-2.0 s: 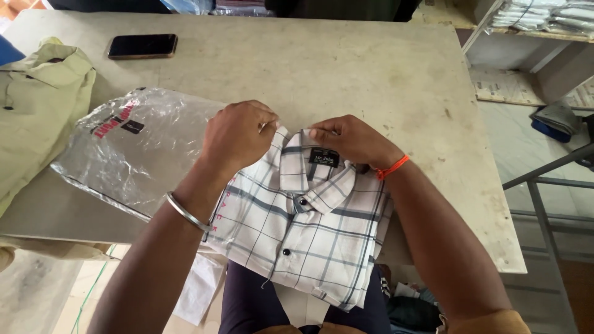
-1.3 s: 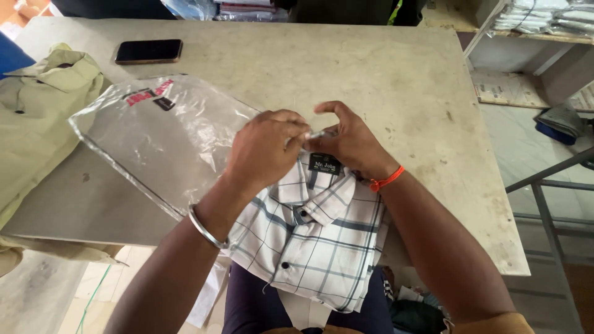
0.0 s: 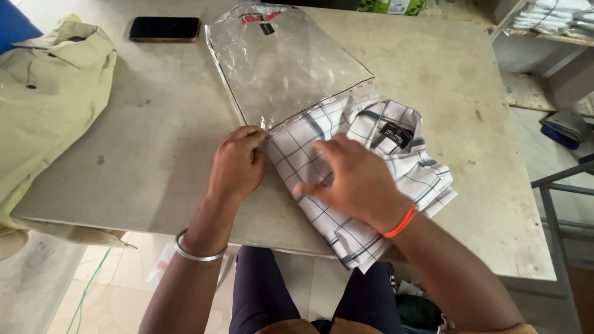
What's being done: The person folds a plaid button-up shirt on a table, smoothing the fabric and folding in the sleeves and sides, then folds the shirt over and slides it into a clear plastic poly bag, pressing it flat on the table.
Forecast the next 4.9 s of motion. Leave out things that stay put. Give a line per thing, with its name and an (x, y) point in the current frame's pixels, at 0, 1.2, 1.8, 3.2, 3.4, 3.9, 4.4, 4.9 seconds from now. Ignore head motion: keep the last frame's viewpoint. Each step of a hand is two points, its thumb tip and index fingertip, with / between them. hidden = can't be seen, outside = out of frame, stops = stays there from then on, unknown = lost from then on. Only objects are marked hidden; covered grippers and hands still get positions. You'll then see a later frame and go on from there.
white plaid shirt: (360, 176) (358, 177) (354, 179) (338, 196) (339, 199) (338, 202) (335, 210) (334, 211)
clear plastic poly bag: (283, 67) (273, 68) (276, 67) (268, 71) (276, 74) (271, 79) (260, 100) (243, 101)
left hand: (257, 149)/(267, 133) (250, 139)/(260, 130) (257, 139)/(263, 131) (255, 140)/(266, 132) (252, 141)/(264, 132) (258, 156)/(271, 152) (252, 183)/(257, 181) (256, 196)/(262, 194)
right hand: (299, 183)/(321, 143) (295, 195)/(301, 149) (383, 125)/(418, 103) (368, 143)/(360, 132) (369, 142)/(360, 130) (368, 133)/(362, 134) (365, 139)/(354, 127) (352, 140)/(354, 114)

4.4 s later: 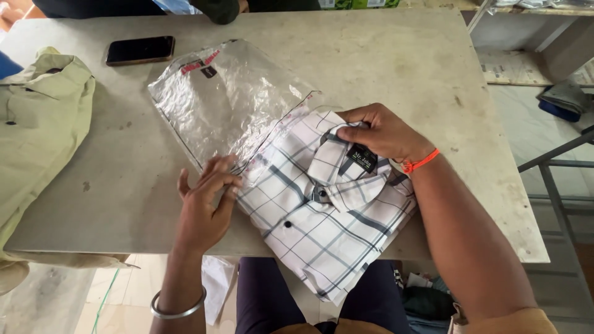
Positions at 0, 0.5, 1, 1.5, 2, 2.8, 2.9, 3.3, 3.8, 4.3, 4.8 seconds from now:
white plaid shirt: (320, 206) (321, 207) (322, 210) (320, 208) (318, 206) (318, 203) (318, 202) (321, 203) (320, 205) (319, 203) (301, 208)
clear plastic poly bag: (232, 108) (214, 110) (218, 115) (234, 112) (242, 104) (247, 100) (242, 102) (235, 101) (232, 113) (224, 118) (205, 132)
left hand: (234, 189)/(240, 186) (239, 202)/(245, 198) (241, 207)/(247, 204) (221, 199)/(223, 193) (209, 185)/(210, 184) (211, 176)/(215, 166) (214, 173)/(214, 168) (224, 192)/(223, 185) (227, 192)/(223, 179) (222, 196)/(216, 179) (216, 199)/(211, 184)
right hand: (340, 133)/(329, 123) (329, 135)/(329, 110) (327, 142)/(315, 113) (325, 132)/(324, 120) (326, 133)/(327, 121) (329, 129)/(332, 122) (331, 127)/(333, 121) (334, 133)/(335, 121) (256, 250)/(267, 200) (259, 210)/(259, 198) (235, 208)/(234, 206)

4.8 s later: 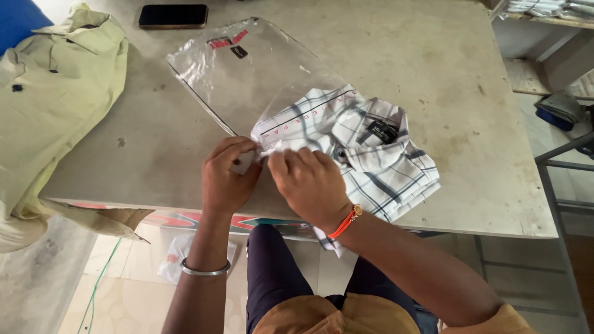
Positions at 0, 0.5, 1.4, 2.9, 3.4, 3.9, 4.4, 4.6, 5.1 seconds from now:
white plaid shirt: (346, 170) (343, 164) (332, 178) (330, 195) (330, 188) stops
clear plastic poly bag: (260, 91) (256, 91) (256, 105) (255, 140) (260, 134) stops
left hand: (257, 160)/(255, 144) (262, 171)/(267, 158) (290, 184)/(299, 171) (284, 232)/(233, 195) (277, 217)/(249, 192) (271, 211)/(266, 206) stops
right hand: (284, 165)/(284, 162) (281, 177)/(282, 170) (370, 128)/(374, 124) (361, 138)/(355, 123) (362, 128)/(358, 114) (359, 128)/(355, 114) (362, 127)/(358, 114) (361, 128)/(357, 115) (363, 131)/(354, 115)

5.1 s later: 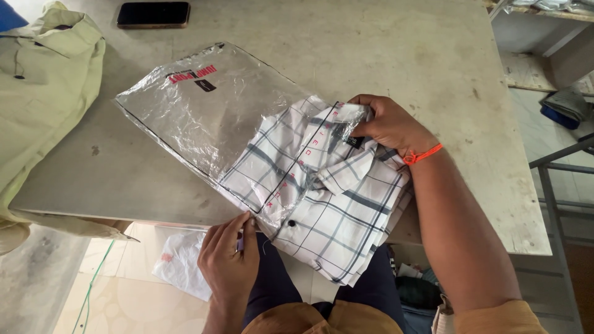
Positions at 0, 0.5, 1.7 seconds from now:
white plaid shirt: (315, 190) (326, 183) (393, 194)
clear plastic poly bag: (240, 132) (262, 114) (273, 158)
left hand: (249, 220)/(247, 214) (256, 203)/(255, 198) (343, 247)/(352, 228)
right hand: (350, 132)/(341, 114) (368, 125)/(365, 106) (390, 281)/(407, 231)

